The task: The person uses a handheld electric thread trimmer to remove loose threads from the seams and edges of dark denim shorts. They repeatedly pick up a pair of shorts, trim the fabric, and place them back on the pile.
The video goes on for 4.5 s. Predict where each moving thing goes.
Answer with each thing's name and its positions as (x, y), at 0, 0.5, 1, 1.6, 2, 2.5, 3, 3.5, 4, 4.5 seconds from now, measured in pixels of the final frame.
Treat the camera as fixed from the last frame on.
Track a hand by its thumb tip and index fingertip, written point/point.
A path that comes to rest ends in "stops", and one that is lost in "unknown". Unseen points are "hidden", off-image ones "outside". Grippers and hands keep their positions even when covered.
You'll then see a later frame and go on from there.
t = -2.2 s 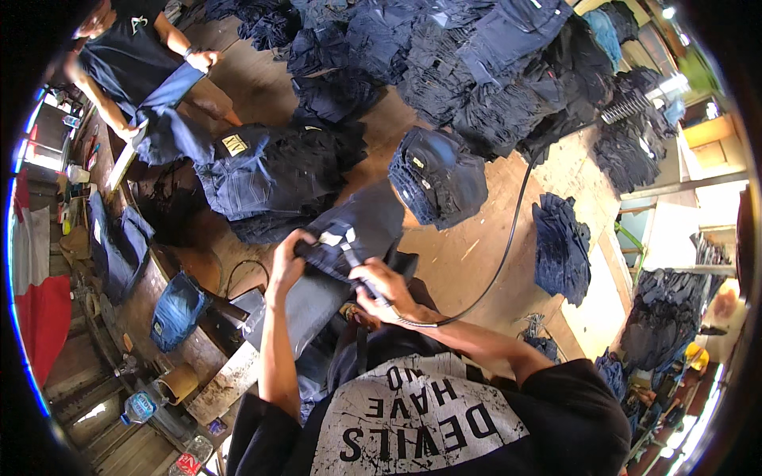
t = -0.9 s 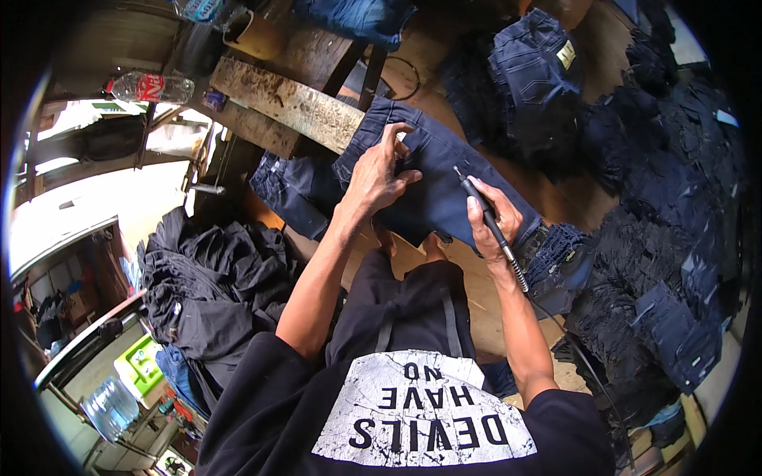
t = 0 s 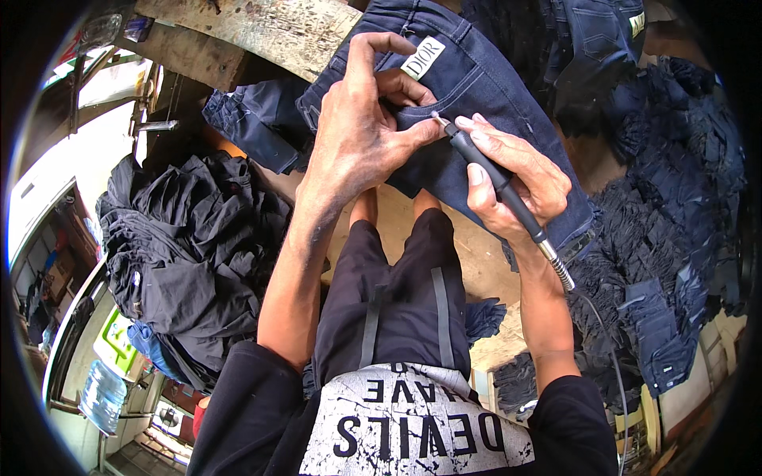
black corded handheld trimmer: (498, 184) (495, 184) (502, 182) (510, 188) (512, 178) (519, 173) (522, 169) (525, 166) (526, 164) (571, 233)
dark denim shorts: (470, 113) (470, 113) (471, 109) (476, 115) (478, 108) (480, 112) (474, 122) (473, 120) (468, 122) (448, 120)
left hand: (432, 124)/(404, 49) (434, 124)/(395, 48) (439, 124)/(397, 50) (442, 131)/(398, 56) (444, 129)/(402, 51) (441, 131)/(405, 47) (442, 134)/(409, 50) (437, 132)/(419, 58) (430, 133)/(425, 65) (418, 55)/(386, 11)
right hand: (479, 158)/(475, 129) (476, 156)/(472, 128) (481, 156)/(479, 127) (484, 162)/(489, 136) (488, 155)/(495, 128) (497, 151)/(498, 119) (498, 145)/(504, 118) (503, 140)/(511, 115) (505, 134)/(512, 111) (568, 192)/(566, 159)

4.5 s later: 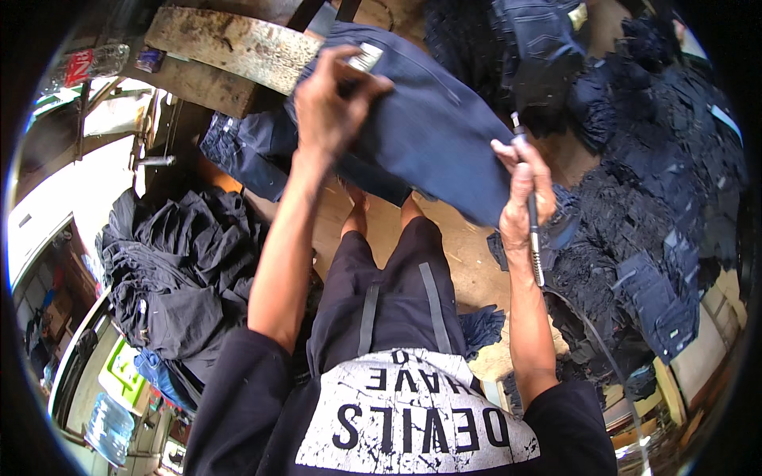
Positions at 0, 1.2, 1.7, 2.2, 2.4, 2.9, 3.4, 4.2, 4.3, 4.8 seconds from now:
black corded handheld trimmer: (530, 196) (532, 157) (540, 153) (539, 218) (533, 219) (514, 240) (512, 240) (518, 234) stops
dark denim shorts: (417, 125) (411, 135) (390, 137) (405, 151) (405, 150) (408, 158) (408, 160) (411, 156) (411, 155) (408, 149)
left hand: (390, 80)/(364, 49) (456, 105)/(440, 91) (446, 197)/(439, 179) (447, 206)/(440, 200) (457, 211)/(443, 196) (452, 209)/(445, 208) (451, 209)/(445, 208) (451, 209)/(443, 207) (450, 209)/(443, 206) (447, 198)/(440, 194)
right hand: (518, 163)/(514, 141) (487, 126)/(501, 111) (493, 122)/(507, 109) (527, 190)/(529, 166) (521, 195)/(518, 174) (505, 224)/(496, 209) (499, 226)/(492, 213) (509, 218)/(501, 200) stops

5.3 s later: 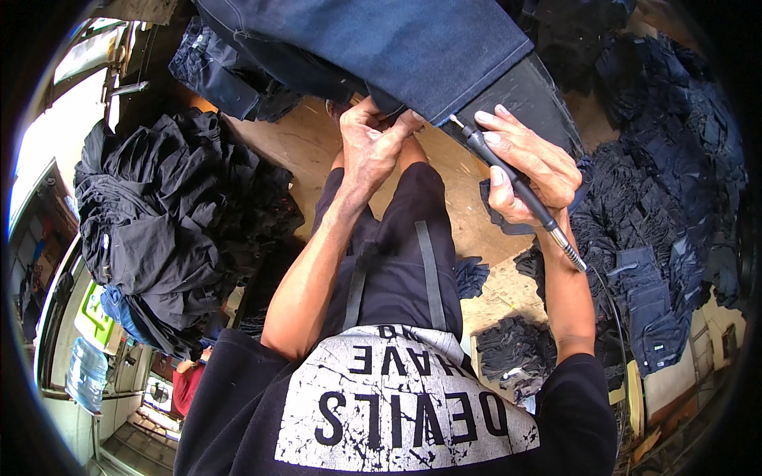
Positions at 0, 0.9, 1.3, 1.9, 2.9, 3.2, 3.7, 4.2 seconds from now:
black corded handheld trimmer: (514, 182) (529, 175) (522, 183) (531, 174) (544, 160) (547, 156) (556, 151) (552, 149)
left hand: (421, 113)/(414, 109) (411, 112)/(411, 105) (416, 111)/(411, 108) (419, 106)/(412, 112) (411, 115)/(411, 106) (405, 119)/(410, 107) stops
right hand: (498, 159)/(489, 135) (511, 154)/(508, 128) (505, 160)/(498, 134) (520, 150)/(511, 119) (534, 137)/(531, 105) (538, 134)/(536, 103) (547, 129)/(549, 101) (541, 126)/(544, 99)

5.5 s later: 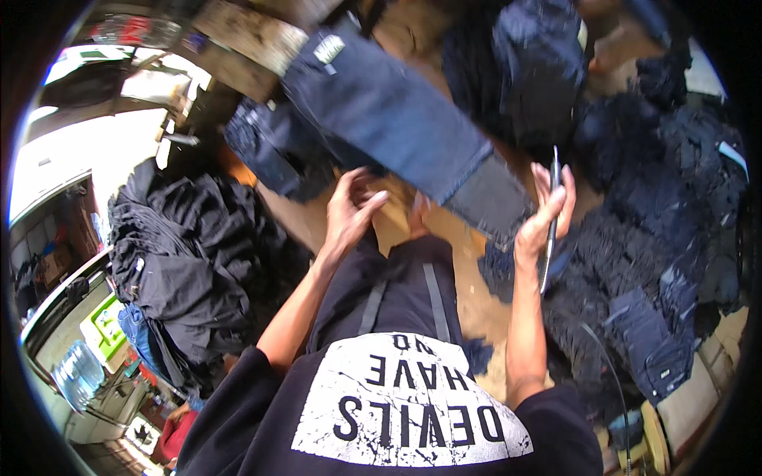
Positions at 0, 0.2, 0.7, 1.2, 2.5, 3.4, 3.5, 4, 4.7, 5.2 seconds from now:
black corded handheld trimmer: (552, 214) (526, 199) (527, 181) (623, 246) (403, 161) (388, 170) (388, 170) (393, 164) (395, 157) (397, 153)
dark denim shorts: (383, 119) (383, 119) (372, 117) (533, 223) (390, 112) (374, 118) stops
left hand: (384, 191)/(367, 168) (315, 114)/(270, 95) (297, 106)/(292, 98) (492, 169)/(488, 164) (368, 154)/(333, 116) (352, 157)/(327, 119) (353, 156)/(327, 120) (360, 154)/(322, 120) stops
right hand: (557, 191)/(545, 171) (509, 162)/(517, 153) (500, 148)/(508, 137) (627, 216)/(632, 211) (384, 146)/(377, 130) (373, 160)/(365, 145) (374, 159)/(366, 144) (378, 155)/(369, 140) (383, 147)/(373, 131) (383, 146)/(373, 127)

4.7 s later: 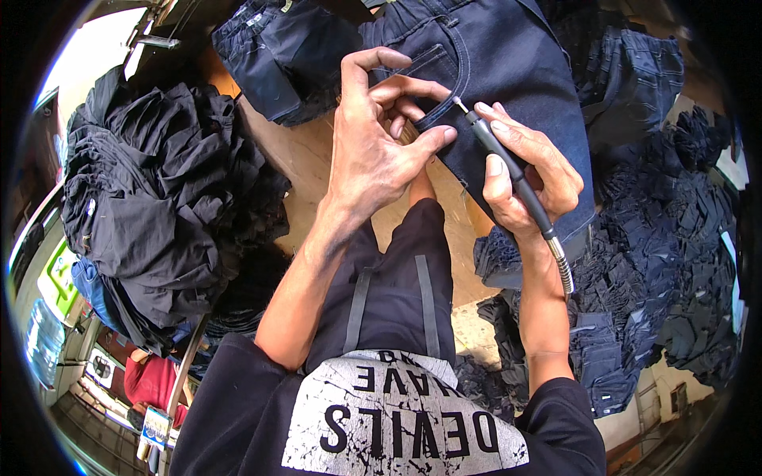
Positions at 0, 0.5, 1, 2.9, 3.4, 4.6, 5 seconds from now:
black corded handheld trimmer: (516, 178) (520, 174) (524, 168) (510, 188) (569, 250) (581, 248) (582, 239)
dark denim shorts: (498, 95) (498, 89) (495, 81) (494, 99) (501, 74) (496, 89) (498, 84)
left hand: (454, 136)/(404, 62) (455, 135)/(403, 64) (455, 137)/(403, 68) (450, 143)/(404, 58) (458, 2)/outside (522, 183)/(461, 113) (536, 182)/(456, 123)
right hand: (498, 150)/(497, 121) (496, 147)/(499, 116) (500, 144)/(508, 114) (491, 164)/(492, 136) (556, 201)/(571, 194) (579, 215)/(581, 193) (580, 211)/(593, 185)

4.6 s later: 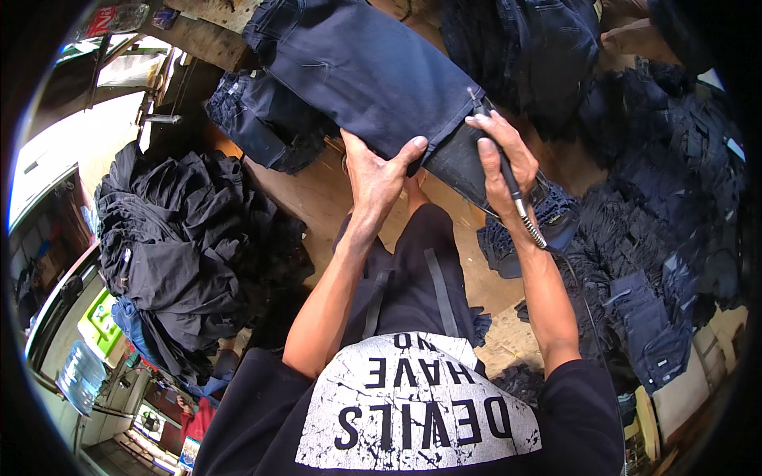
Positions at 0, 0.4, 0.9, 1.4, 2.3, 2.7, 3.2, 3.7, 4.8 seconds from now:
black corded handheld trimmer: (505, 167) (508, 160) (488, 201) (481, 205) (491, 197) (497, 192) (489, 201) (483, 207) (495, 196)
dark denim shorts: (363, 74) (363, 70) (389, 100) (390, 107) stops
left hand: (428, 135)/(366, 105) (443, 130)/(368, 114) (422, 161)/(398, 141) (422, 168)/(396, 139) (422, 167)/(393, 137) (414, 170)/(401, 158) (406, 151)/(407, 154) (400, 161)/(398, 160) (404, 158)/(394, 164)
right hand: (482, 135)/(478, 117) (486, 133)/(492, 106) (473, 183)/(468, 168) (466, 187)/(460, 173) (479, 178)/(473, 158) (481, 171)/(480, 155) (475, 185)/(471, 169) (469, 195)/(461, 179) (479, 181)/(478, 164)

